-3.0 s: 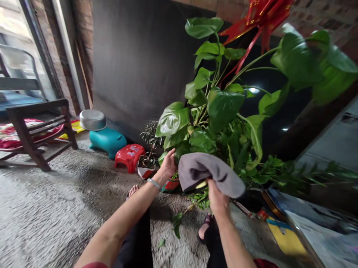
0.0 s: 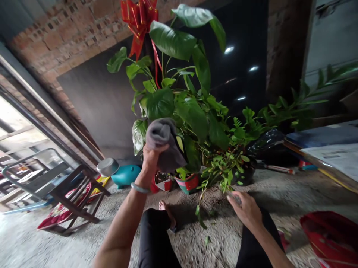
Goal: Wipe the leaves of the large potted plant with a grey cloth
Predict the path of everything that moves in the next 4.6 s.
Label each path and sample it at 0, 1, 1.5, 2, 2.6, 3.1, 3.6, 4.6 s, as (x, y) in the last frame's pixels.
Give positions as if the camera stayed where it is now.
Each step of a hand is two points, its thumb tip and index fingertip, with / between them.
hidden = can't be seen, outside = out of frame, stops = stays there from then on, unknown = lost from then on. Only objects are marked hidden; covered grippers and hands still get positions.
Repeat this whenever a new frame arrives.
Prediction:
grey and yellow cloth: (165, 144) (169, 121) (172, 106) (173, 106) (179, 139) (194, 120) (222, 117) (166, 161)
right hand: (229, 197)/(230, 196) (215, 128)/(203, 137) (190, 155)/(195, 158) (192, 156)/(197, 159) (197, 154)/(202, 157) (191, 160)/(193, 160) (221, 172)/(221, 172) (193, 161)/(196, 162)

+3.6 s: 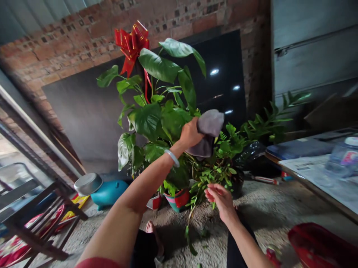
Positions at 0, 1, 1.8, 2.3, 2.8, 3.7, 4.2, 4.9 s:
grey and yellow cloth: (206, 132) (151, 177) (150, 159) (147, 169) (148, 226) (159, 204) (153, 211) (141, 201)
left hand: (201, 136)/(201, 122) (152, 177)/(155, 161) (147, 161)/(148, 149) (146, 170)/(144, 162) (137, 223)/(155, 205) (156, 197)/(162, 187) (149, 199)/(152, 191) (135, 197)/(145, 183)
right hand: (208, 188)/(208, 187) (181, 176)/(185, 177) (183, 177)/(186, 176) (203, 155)/(205, 153) (184, 176)/(189, 174) (178, 189)/(181, 188) (182, 191)/(184, 186) (184, 190)/(186, 187)

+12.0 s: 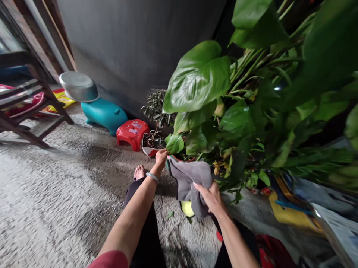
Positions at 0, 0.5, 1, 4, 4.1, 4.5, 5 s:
grey and yellow cloth: hidden (238, 159) (249, 163) (287, 239) (297, 246) (263, 250) (255, 236)
left hand: (171, 151)/(169, 151) (194, 148)/(190, 150) (201, 162)/(198, 166) (234, 183)/(227, 171) (226, 170)/(222, 161) (241, 134)/(236, 124) (218, 140)/(220, 133)

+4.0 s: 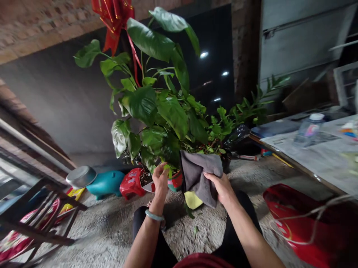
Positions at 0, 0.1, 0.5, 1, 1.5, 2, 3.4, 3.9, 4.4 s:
grey and yellow cloth: (200, 177) (207, 178) (189, 192) (189, 188) (200, 178) (193, 194) (168, 156) (149, 168) (151, 175)
left hand: (168, 168)/(167, 164) (160, 164)/(159, 161) (154, 143)/(154, 139) (151, 152)/(152, 148) (174, 173)/(181, 172) (190, 193)/(186, 192) (129, 160)/(131, 162) (147, 159)/(145, 160) (147, 161)/(145, 161)
right hand: (205, 172)/(206, 170) (208, 172)/(210, 171) (193, 182)/(195, 179) (192, 181)/(195, 180) (204, 173)/(204, 170) (197, 181)/(198, 179) (164, 161)/(176, 147) (153, 170)/(149, 156) (156, 179)/(149, 166)

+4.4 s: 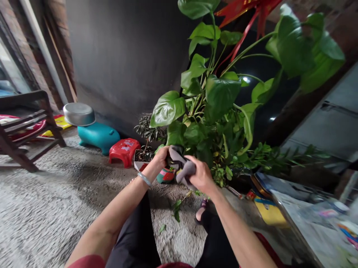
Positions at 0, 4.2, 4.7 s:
grey and yellow cloth: (182, 166) hidden (315, 132)
left hand: (174, 146)/(173, 147) (239, 137)/(235, 130) (220, 136)/(220, 134)

